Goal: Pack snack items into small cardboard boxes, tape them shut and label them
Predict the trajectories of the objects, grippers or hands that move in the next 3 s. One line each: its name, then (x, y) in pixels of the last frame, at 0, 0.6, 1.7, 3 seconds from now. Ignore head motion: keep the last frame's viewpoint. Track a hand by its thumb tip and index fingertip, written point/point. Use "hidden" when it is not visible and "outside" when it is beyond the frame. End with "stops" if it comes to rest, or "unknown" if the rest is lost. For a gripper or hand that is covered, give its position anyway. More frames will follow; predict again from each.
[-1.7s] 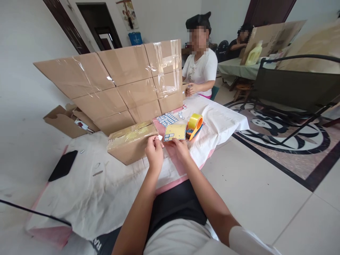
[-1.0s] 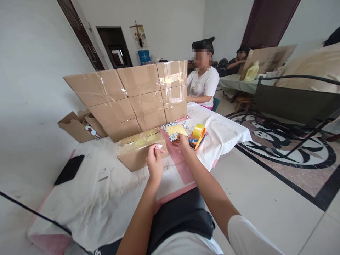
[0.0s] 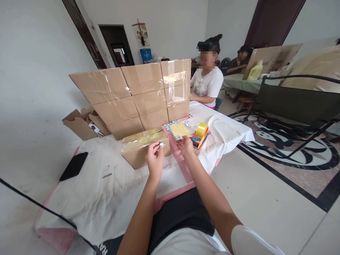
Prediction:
small cardboard box with yellowish tape: (141, 148) (141, 148) (150, 146) (155, 146)
small white label sticker: (162, 145) (173, 146) (169, 142) (168, 146)
left hand: (162, 146)/(160, 144) (171, 147)/(172, 145) (140, 136)/(136, 134) (142, 136)/(137, 134)
right hand: (182, 135)/(184, 138) (174, 146)/(174, 148) (170, 144)/(172, 143) (170, 148)/(165, 143)

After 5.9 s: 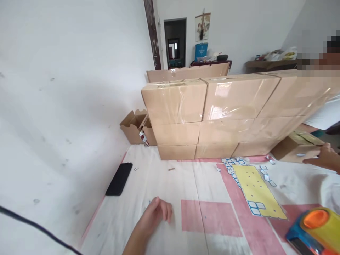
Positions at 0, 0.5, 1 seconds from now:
left hand: (158, 192)/(165, 218) (123, 138)/(117, 133) (130, 132)/(130, 131)

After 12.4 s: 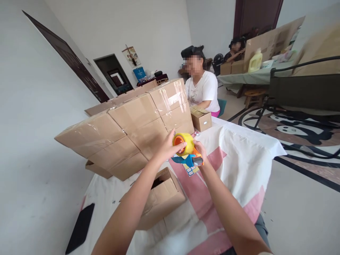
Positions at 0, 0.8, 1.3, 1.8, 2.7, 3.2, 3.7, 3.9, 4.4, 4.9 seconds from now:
tape dispenser with yellow roll: (186, 150) (198, 156) (197, 153) (201, 149) (200, 154) (198, 156) (197, 158) (195, 160) (194, 163) (192, 168)
strip of clear tape: hidden hidden hidden (198, 176) (198, 184) (197, 184) (196, 183) (195, 186) (194, 188) (189, 195)
left hand: (186, 145)/(177, 129) (178, 148)/(181, 145) (195, 163)/(193, 167) (198, 174)/(200, 180) (198, 185)/(197, 199) (198, 183)/(199, 192) (196, 184)/(197, 193) (195, 187)/(196, 194) (194, 189)/(193, 204) (188, 192)/(190, 200)
right hand: (191, 140)/(185, 140) (211, 135)/(198, 150) (200, 142)/(190, 142) (209, 138)/(198, 144) (206, 138)/(199, 143) (204, 138)/(197, 144) (201, 139)/(193, 144) (199, 141)/(191, 146) (196, 141)/(187, 146) unknown

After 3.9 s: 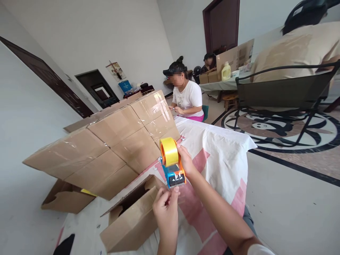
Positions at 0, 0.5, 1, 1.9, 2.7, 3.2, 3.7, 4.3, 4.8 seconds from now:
tape dispenser with yellow roll: (172, 161) (170, 164) (168, 167) (163, 175) (164, 172) (186, 148) (187, 150) (188, 153) (188, 153)
strip of clear tape: (177, 187) (176, 189) (172, 196) (170, 202) (167, 205) (164, 203) (144, 222) (122, 212) (132, 192)
left hand: (177, 187)/(180, 195) (175, 190)/(176, 205) (170, 194)/(173, 201) (171, 197)/(172, 204) (169, 205)/(170, 217) (165, 209)/(164, 204) (145, 216)/(118, 208) (129, 223)/(95, 214) (130, 226)/(119, 212)

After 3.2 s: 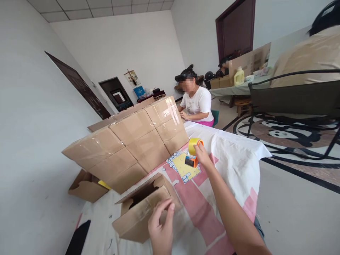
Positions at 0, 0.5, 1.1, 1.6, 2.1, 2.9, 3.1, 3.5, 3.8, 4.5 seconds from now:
small cardboard box with flaps: (142, 209) (142, 209) (142, 209) (142, 209) (147, 206) (147, 204) stops
strip of clear tape: (171, 200) (152, 214) (134, 202) (144, 184) (140, 200) (151, 197) (152, 195) (150, 192) stops
left hand: (172, 205)/(171, 201) (154, 208)/(131, 199) (140, 211)/(113, 200) (140, 216)/(131, 203) (145, 211)/(139, 193) (150, 214)/(150, 198) (149, 214)/(154, 198) stops

